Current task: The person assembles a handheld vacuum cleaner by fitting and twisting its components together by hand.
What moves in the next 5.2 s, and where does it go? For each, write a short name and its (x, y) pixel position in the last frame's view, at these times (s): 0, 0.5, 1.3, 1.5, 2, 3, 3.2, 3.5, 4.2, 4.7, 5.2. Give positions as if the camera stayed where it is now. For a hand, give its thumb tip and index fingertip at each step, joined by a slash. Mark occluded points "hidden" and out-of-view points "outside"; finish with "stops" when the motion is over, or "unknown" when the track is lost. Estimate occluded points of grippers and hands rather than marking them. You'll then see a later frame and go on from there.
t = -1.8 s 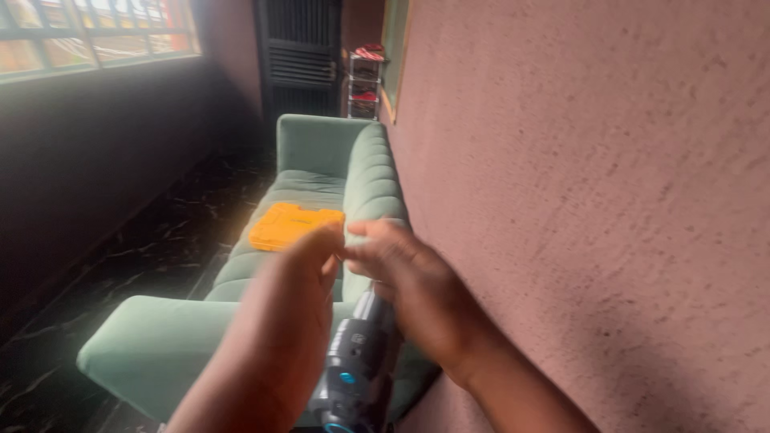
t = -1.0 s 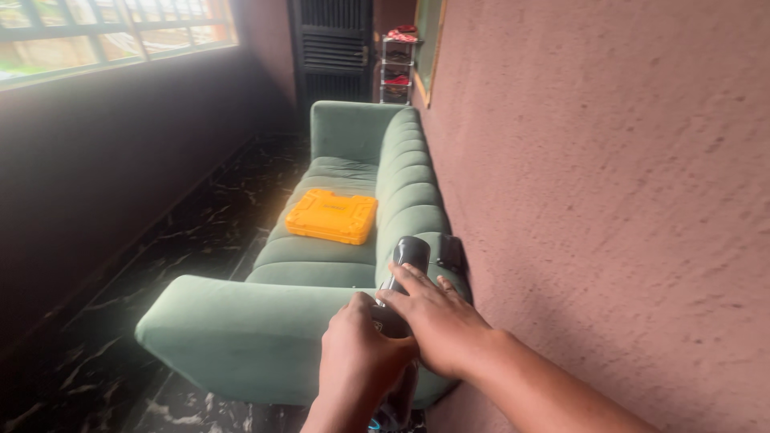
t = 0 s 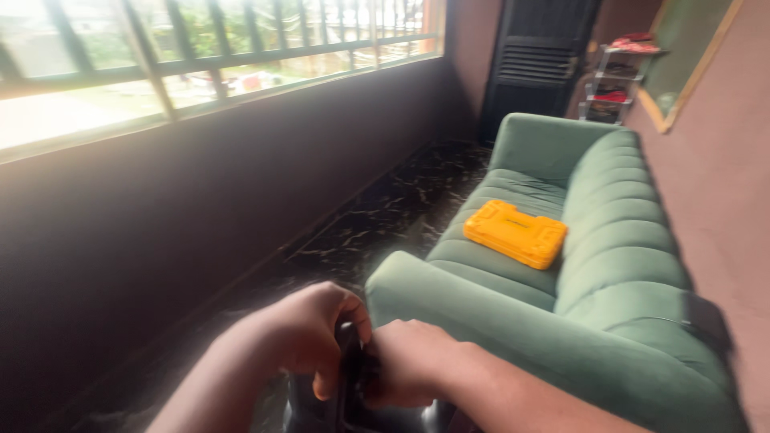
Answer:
grey cordless stick vacuum cleaner: (355, 391) (257, 415) (250, 393) (249, 384) (202, 388) (234, 349) (240, 341) (250, 330) (202, 399) (191, 395) (182, 405)
left hand: (323, 396)/(357, 346) (283, 306)/(283, 264) (284, 290)/(270, 267) (282, 285)/(268, 263) (249, 301)/(239, 280) (263, 373)/(249, 335) (255, 368)/(239, 334) (259, 344)/(243, 318) (249, 312)/(236, 288) (232, 297)/(216, 273) (224, 314)/(204, 288)
right hand: (374, 406)/(385, 388) (253, 360)/(273, 361) (250, 340)/(262, 350) (244, 336)/(255, 348) (219, 363)/(234, 364) (213, 427)/(235, 391) (217, 416)/(234, 377) (232, 387)/(242, 347) (242, 366)/(230, 339) (208, 359)/(202, 358) (206, 374)/(204, 373)

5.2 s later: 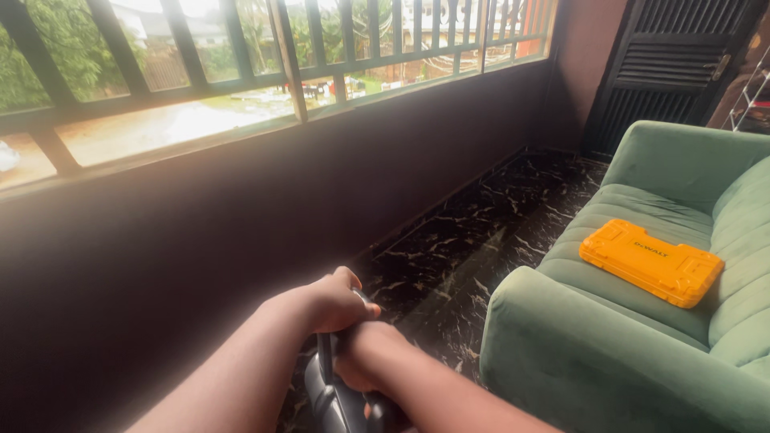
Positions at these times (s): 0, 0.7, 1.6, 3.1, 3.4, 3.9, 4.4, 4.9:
grey cordless stick vacuum cleaner: (334, 391) outside outside (317, 406) (315, 401) (317, 400) (313, 391) (303, 343)
left hand: (377, 310)/(351, 281) (414, 355)/(386, 301) (399, 415)/(367, 347) (313, 294)/(302, 285) (309, 290)/(300, 290) (291, 277)/(296, 290) (282, 270)/(292, 284) (278, 258)/(264, 262)
right hand: (354, 366)/(347, 363) (381, 397)/(378, 394) outside (288, 343)/(299, 372) (322, 318)/(291, 373) (320, 276)/(291, 376) (319, 269)/(295, 362) (306, 259)/(258, 326)

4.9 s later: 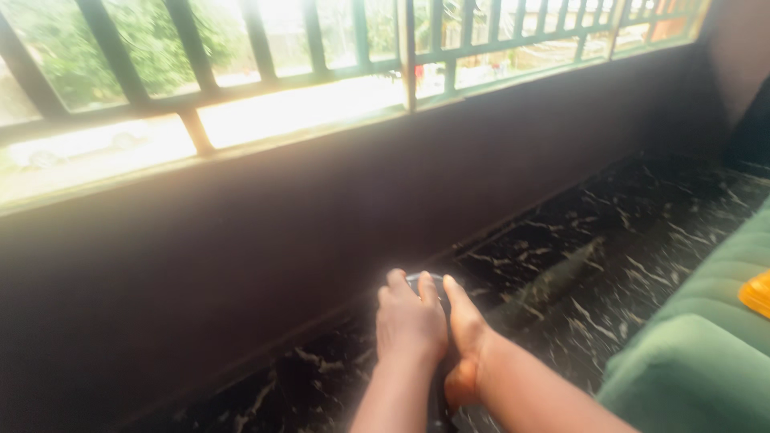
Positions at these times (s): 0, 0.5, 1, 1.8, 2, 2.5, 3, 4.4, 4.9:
grey cordless stick vacuum cleaner: (443, 373) (390, 258) (386, 270) (423, 211) (430, 199) (436, 181) (466, 161) (582, 127) (620, 118)
left hand: (422, 272)/(398, 271) (392, 246)/(359, 239) (400, 215)/(378, 205) (446, 163)/(427, 168) (449, 154)/(434, 166) (459, 144)/(449, 153) (490, 127)/(483, 136) (605, 97)/(594, 106) (645, 87)/(632, 98)
right hand: (447, 275)/(387, 340) (413, 248)/(378, 270) (415, 214)/(376, 253) (460, 163)/(433, 194) (463, 153)/(437, 184) (470, 139)/(450, 167) (500, 123)/(479, 150) (611, 94)/(589, 122) (649, 86)/(627, 113)

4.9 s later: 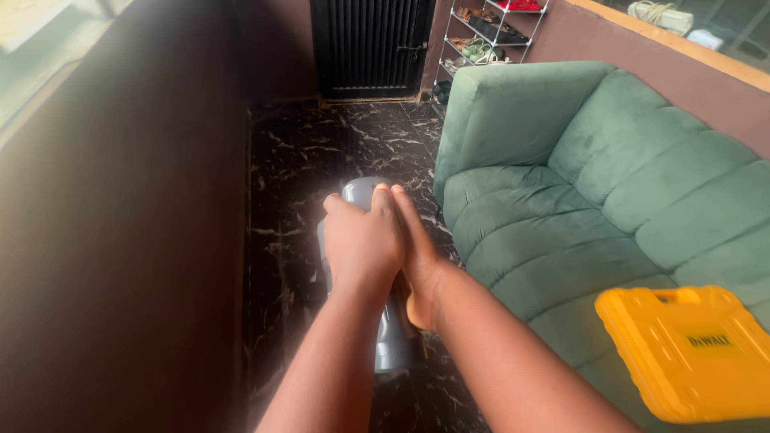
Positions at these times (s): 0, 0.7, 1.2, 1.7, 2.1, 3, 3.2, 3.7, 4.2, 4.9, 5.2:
grey cordless stick vacuum cleaner: (392, 301) (356, 159) (321, 96) (316, 61) (321, 40) (328, 16) (333, 12) (350, 0) (366, 2) outside outside
left hand: (384, 185)/(345, 203) (356, 85)/(326, 99) (320, 39)/(305, 56) (315, 13)/(302, 28) (317, 1)/(301, 15) outside outside outside outside outside outside
right hand: (398, 183)/(357, 236) (370, 82)/(329, 138) (332, 37)/(303, 88) (325, 10)/(300, 54) outside/(307, 32) outside/(307, 2) outside/(309, 1) outside outside outside outside

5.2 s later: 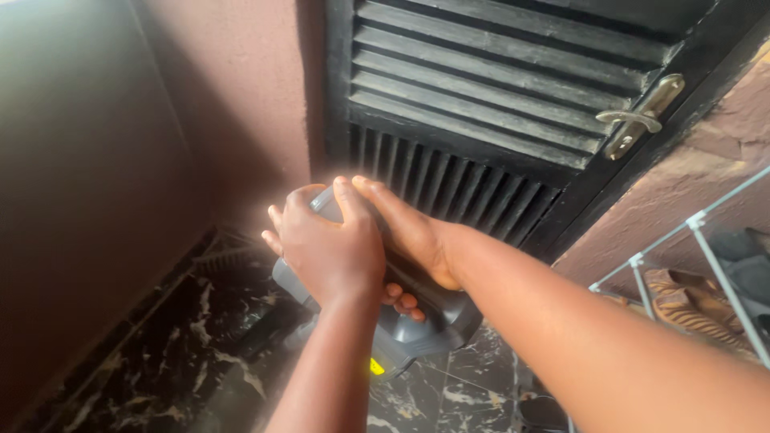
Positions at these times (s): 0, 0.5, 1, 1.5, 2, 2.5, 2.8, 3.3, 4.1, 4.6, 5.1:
grey cordless stick vacuum cleaner: (397, 295) (458, 247) (417, 218) (355, 165) (333, 149) (311, 145) (273, 138) (208, 153) outside outside outside
left hand: (345, 180)/(328, 189) (414, 164)/(396, 169) (362, 137)/(352, 156) (340, 98)/(321, 116) (305, 90)/(294, 118) (282, 107)/(271, 125) (231, 105)/(226, 128) (140, 117)/(148, 145) outside outside unknown
right hand: (365, 170)/(369, 280) (430, 154)/(447, 238) (382, 128)/(407, 202) (337, 86)/(362, 161) (296, 85)/(333, 153) (264, 108)/(291, 145) (218, 99)/(245, 146) (134, 111)/(151, 166) outside outside unknown

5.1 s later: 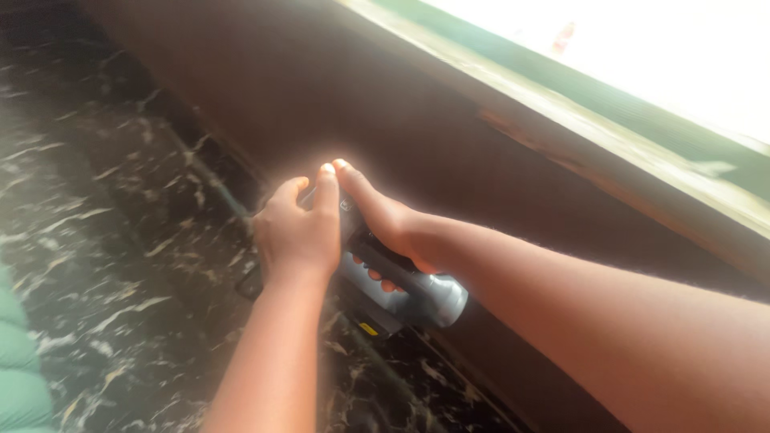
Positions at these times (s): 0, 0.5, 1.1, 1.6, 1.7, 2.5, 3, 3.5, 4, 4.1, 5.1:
grey cordless stick vacuum cleaner: (367, 265) (257, 213) (136, 139) (116, 89) (113, 80) outside outside outside outside outside outside
left hand: (325, 166)/(304, 180) (178, 113)/(178, 172) (43, 49)/(79, 110) (31, 4)/(61, 61) outside/(59, 52) outside outside outside outside outside outside
right hand: (335, 160)/(340, 242) (184, 103)/(202, 187) (42, 35)/(86, 139) outside/(46, 67) outside/(55, 61) outside outside outside outside outside outside

